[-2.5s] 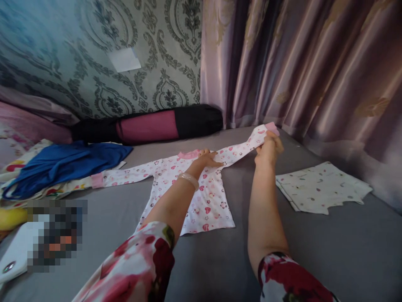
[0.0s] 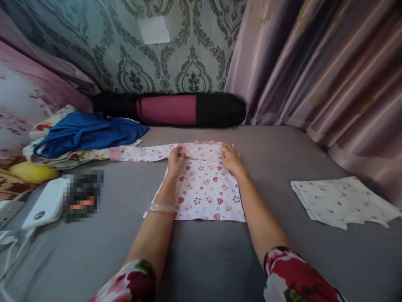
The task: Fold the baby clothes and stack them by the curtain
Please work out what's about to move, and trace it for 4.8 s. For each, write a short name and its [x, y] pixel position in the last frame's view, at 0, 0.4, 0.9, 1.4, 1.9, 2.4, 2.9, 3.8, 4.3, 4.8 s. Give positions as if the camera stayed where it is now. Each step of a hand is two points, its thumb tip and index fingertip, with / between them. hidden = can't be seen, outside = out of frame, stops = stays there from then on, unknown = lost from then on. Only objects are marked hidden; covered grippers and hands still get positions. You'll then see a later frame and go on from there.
left hand: [183, 154]/[182, 147] [182, 155]/[184, 147] [183, 156]/[187, 151] [183, 157]/[187, 152] [183, 159]/[186, 152] [183, 155]/[186, 147] [186, 151]/[188, 149] [191, 159]/[191, 154] [192, 159]/[192, 154] [179, 148]/[182, 146]
right hand: [222, 152]/[221, 145] [220, 153]/[225, 148] [222, 153]/[229, 148] [218, 151]/[226, 145] [196, 159]/[201, 150] [185, 154]/[184, 147] [190, 151]/[190, 144] [206, 145]/[209, 140] [217, 149]/[222, 143] [188, 152]/[190, 144]

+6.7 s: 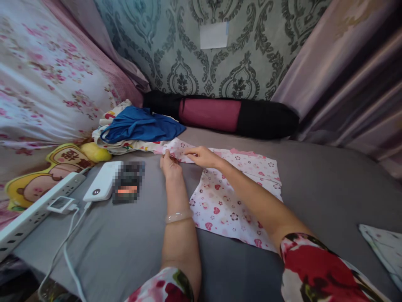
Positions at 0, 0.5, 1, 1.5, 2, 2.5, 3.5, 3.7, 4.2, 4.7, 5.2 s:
left hand: [168, 148]/[169, 148] [173, 133]/[171, 136] [207, 133]/[206, 132] [238, 150]/[238, 148] [250, 168]/[257, 166] [215, 165]/[221, 155] [230, 163]/[234, 155] [231, 164]/[232, 158] [229, 163]/[221, 154] [224, 161]/[217, 154] [234, 166]/[226, 157]
right hand: [189, 156]/[182, 157] [205, 159]/[208, 152] [204, 161]/[208, 152] [256, 155]/[247, 155] [251, 158]/[253, 160] [261, 163]/[258, 158] [250, 162]/[245, 154] [234, 166]/[231, 158] [244, 165]/[247, 158] [258, 166]/[265, 161] [242, 160]/[248, 154]

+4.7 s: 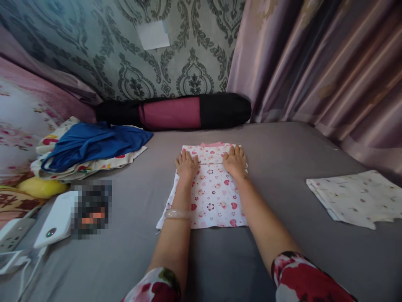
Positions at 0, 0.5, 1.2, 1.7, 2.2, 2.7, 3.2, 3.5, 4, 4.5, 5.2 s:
left hand: [195, 157]/[188, 152] [205, 159]/[197, 152] [184, 153]/[185, 147] [171, 156]/[173, 149] [190, 155]/[191, 147] [199, 159]/[195, 153] [199, 159]/[195, 153] [199, 159]/[195, 153] [199, 172]/[195, 162] [187, 199]/[189, 187] [170, 231]/[179, 228]
right hand: [226, 153]/[233, 147] [212, 152]/[216, 145] [195, 155]/[195, 147] [181, 156]/[182, 148] [193, 159]/[191, 149] [211, 157]/[214, 149] [227, 155]/[227, 148] [225, 161]/[227, 150] [251, 192]/[248, 178] [261, 216]/[249, 216] [263, 229]/[256, 230]

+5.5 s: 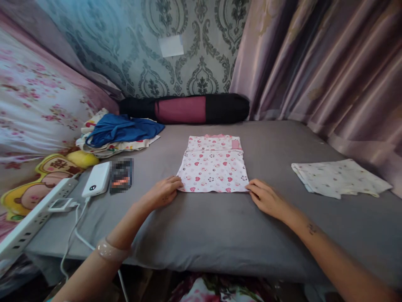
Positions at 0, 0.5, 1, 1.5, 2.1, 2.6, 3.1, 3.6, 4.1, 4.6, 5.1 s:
pink patterned baby shirt: [214, 164] [214, 162] [213, 154] [213, 149] [213, 147] [212, 147] [210, 146] [213, 146] stops
left hand: [176, 190]/[185, 190] [182, 178]/[181, 182] [181, 154]/[182, 157] [187, 138]/[188, 139] [189, 134]/[187, 137] [186, 138]/[186, 145] [192, 142]/[190, 139] [208, 145]/[206, 140] [208, 145]/[205, 140] [201, 143]/[195, 140] [195, 144]/[190, 140]
right hand: [251, 193]/[244, 193] [253, 189]/[247, 191] [247, 158]/[246, 158] [240, 140]/[241, 141] [238, 137]/[240, 139] [238, 139]/[240, 142] [226, 136]/[228, 136] [210, 146]/[208, 139] [211, 145]/[210, 140] [222, 144]/[225, 139] [231, 142]/[236, 138]

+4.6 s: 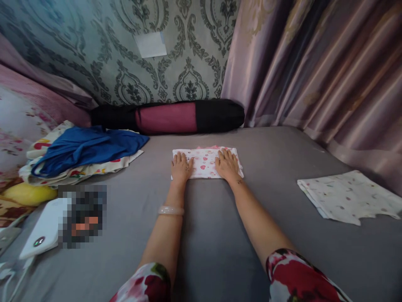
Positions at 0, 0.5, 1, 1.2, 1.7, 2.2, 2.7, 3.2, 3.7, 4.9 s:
left hand: [193, 159]/[184, 153] [186, 159]/[179, 154] [191, 155]/[185, 150] [191, 157]/[186, 152] [201, 158]/[195, 152] [202, 160]/[197, 154] [206, 161]/[204, 155] [195, 170]/[193, 162] [189, 169]/[190, 161] [173, 163]/[176, 160]
right hand: [217, 158]/[219, 151] [227, 155]/[232, 150] [220, 155]/[223, 148] [221, 157]/[223, 150] [214, 157]/[216, 150] [214, 158]/[216, 151] [209, 161]/[208, 153] [206, 158]/[206, 151] [198, 159]/[201, 152] [179, 160]/[180, 153]

